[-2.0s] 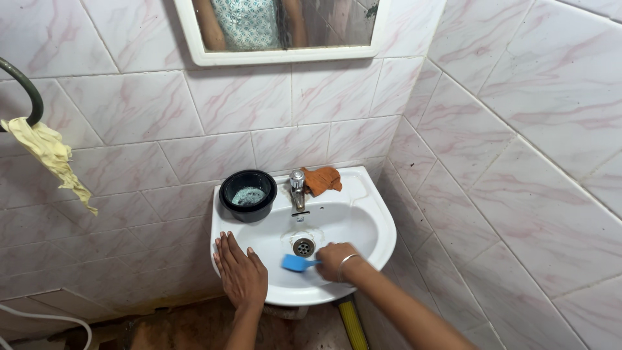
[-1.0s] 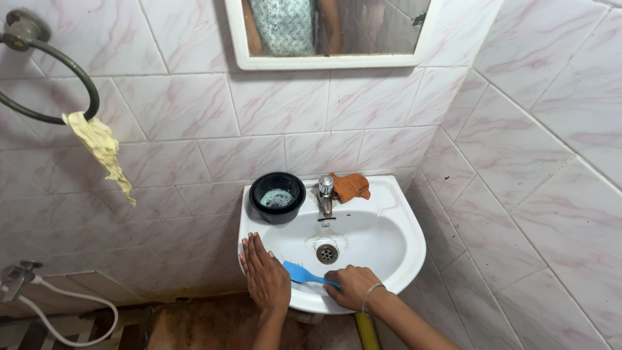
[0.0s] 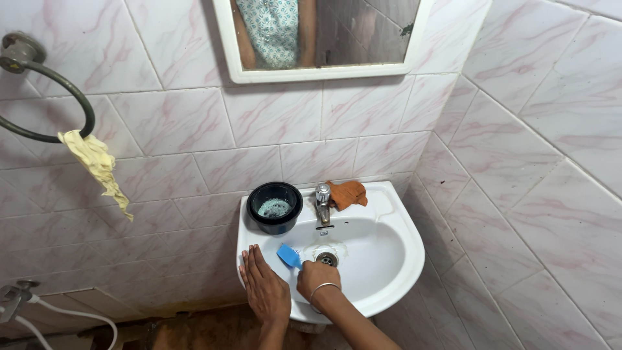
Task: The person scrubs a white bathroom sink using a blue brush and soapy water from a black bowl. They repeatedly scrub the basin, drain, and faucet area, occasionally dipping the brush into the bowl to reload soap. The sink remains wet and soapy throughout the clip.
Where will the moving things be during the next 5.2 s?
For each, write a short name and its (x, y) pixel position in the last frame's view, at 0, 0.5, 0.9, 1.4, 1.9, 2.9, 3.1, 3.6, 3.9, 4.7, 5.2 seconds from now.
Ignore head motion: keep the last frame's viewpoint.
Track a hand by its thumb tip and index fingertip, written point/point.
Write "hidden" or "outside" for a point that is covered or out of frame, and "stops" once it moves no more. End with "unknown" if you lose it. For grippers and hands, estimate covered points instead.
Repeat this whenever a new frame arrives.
blue scrub brush: (296, 263) (297, 263) (293, 277) (311, 265) (320, 262) (341, 291) (312, 292) (329, 297) (371, 289) (361, 293) (374, 275)
left hand: (268, 269)/(253, 245) (268, 273)/(256, 246) (270, 273)/(257, 247) (268, 273)/(258, 246) (268, 274)/(258, 248) (280, 275)/(281, 241) (284, 270)/(285, 239) (282, 273)/(283, 239) (283, 269)/(284, 238) (308, 270)/(297, 247) (309, 273)/(299, 251)
right hand: (300, 275)/(307, 278) (301, 279)/(304, 278) (294, 298)/(300, 293) (316, 277)/(317, 275) (326, 279)/(327, 276) (352, 293)/(355, 286) (328, 300)/(329, 293) (346, 303)/(346, 300) (381, 297)/(379, 293) (369, 304)/(372, 297) (381, 284)/(383, 279)

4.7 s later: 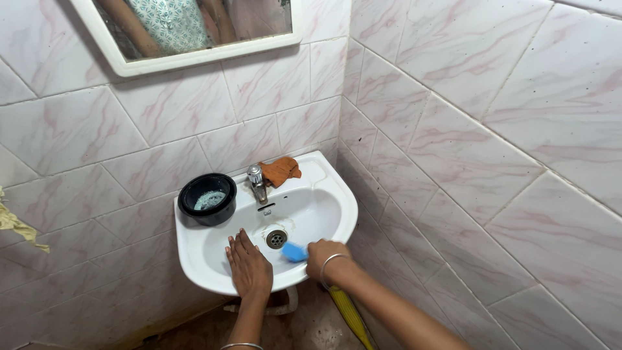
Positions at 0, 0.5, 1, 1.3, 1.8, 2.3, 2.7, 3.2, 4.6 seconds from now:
blue scrub brush: (304, 255) (315, 236) (316, 230) (279, 259) (285, 251) (305, 236) (310, 226) (288, 243) (314, 217)
right hand: (312, 262)/(315, 255) (322, 242)/(325, 238) (320, 234)/(325, 232) (288, 259)/(294, 253) (299, 260)/(300, 256) (312, 245)/(314, 242) (317, 239)/(319, 236) (300, 252)/(301, 245) (321, 224)/(324, 223)

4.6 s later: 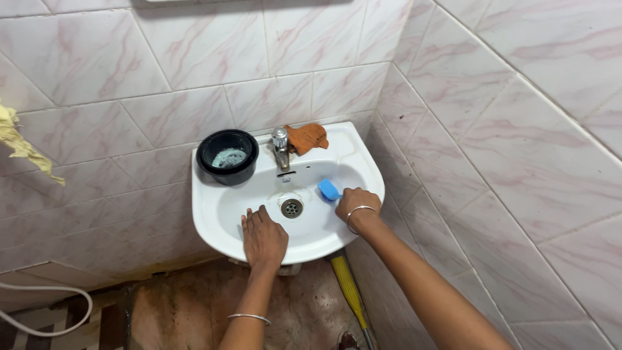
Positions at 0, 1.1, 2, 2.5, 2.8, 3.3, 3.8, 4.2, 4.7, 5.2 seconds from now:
blue scrub brush: (336, 195) (286, 212) (322, 200) (332, 213) (304, 234) (347, 215) (346, 221) (301, 242) (337, 240) (368, 219)
right hand: (343, 204)/(346, 203) (299, 218)/(303, 216) (325, 216)/(327, 212) (338, 223)/(341, 221) (317, 246)/(318, 242) (354, 228)/(356, 226) (353, 231)/(356, 229) (311, 258)/(318, 254) (350, 256)/(357, 253) (375, 241)/(381, 236)

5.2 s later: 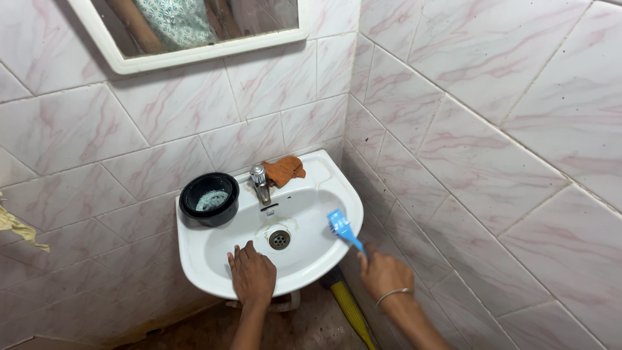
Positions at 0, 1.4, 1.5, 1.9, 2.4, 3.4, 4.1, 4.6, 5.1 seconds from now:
blue scrub brush: (350, 236) (360, 233) (357, 222) (360, 219) (349, 190) (358, 204) (357, 193) (353, 197) (343, 182)
left hand: (260, 257)/(249, 243) (320, 239)/(310, 226) (320, 240)/(310, 227) (320, 241)/(310, 227) (320, 240)/(310, 226) stops
right hand: (359, 257)/(365, 252) (365, 256)/(371, 254) (361, 242)/(366, 245) (364, 237)/(369, 239) (354, 209)/(357, 209) (362, 220)/(367, 225) (360, 208)/(365, 215) (356, 212)/(361, 214) (348, 196)/(351, 197)

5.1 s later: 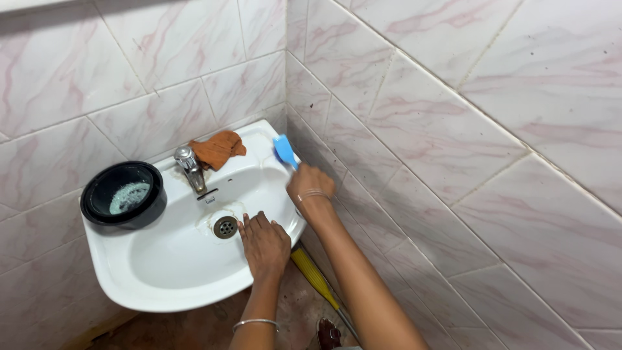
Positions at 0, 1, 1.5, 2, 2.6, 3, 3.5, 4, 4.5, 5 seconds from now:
blue scrub brush: (290, 158) (279, 146) (276, 149) (275, 157) (266, 161) (254, 151) (269, 154) (281, 159) (302, 183) (309, 191)
left hand: (273, 223)/(260, 214) (271, 224)/(260, 216) (270, 223)/(260, 215) (271, 224)/(260, 215) (271, 225)/(262, 217) (270, 225)/(259, 215) (268, 224)/(258, 213) (264, 229)/(253, 217) (257, 232)/(245, 220) (258, 232)/(245, 221)
right hand: (297, 174)/(301, 175) (288, 162)/(294, 164) (282, 165)/(289, 165) (285, 173)/(291, 170) (276, 176)/(283, 175) (264, 165)/(270, 164) (278, 166)/(284, 166) (291, 179)/(297, 176) (310, 203)/(317, 201) (318, 213)/(325, 213)

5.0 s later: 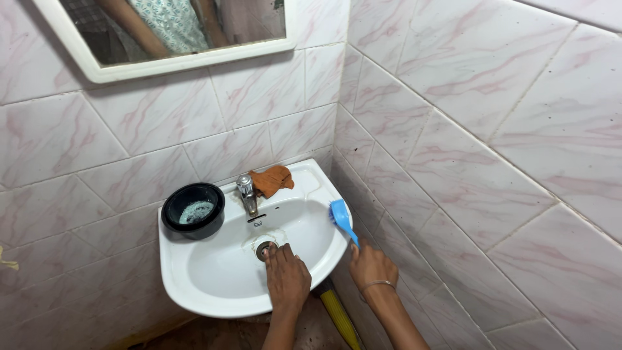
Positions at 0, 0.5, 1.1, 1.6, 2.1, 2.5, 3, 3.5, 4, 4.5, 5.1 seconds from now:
blue scrub brush: (345, 224) (336, 211) (342, 208) (341, 214) (333, 262) (308, 266) (313, 254) (308, 261) (264, 281) (236, 270) (235, 269)
left hand: (295, 258)/(285, 246) (291, 259)/(280, 248) (285, 261)/(273, 250) (283, 263)/(270, 252) (263, 277)/(249, 266) (255, 271)/(242, 259) (253, 268)/(240, 254) (218, 261)/(201, 252) (210, 262)/(187, 253) stops
right hand: (353, 245)/(358, 247) (342, 228)/(349, 232) (349, 227)/(351, 227) (352, 235)/(352, 233) (348, 272)/(351, 267) (318, 261)/(323, 259) (319, 247)/(323, 246) (323, 253)/(326, 255) (285, 268)/(291, 274) (251, 267)/(257, 271) (247, 266)/(251, 267)

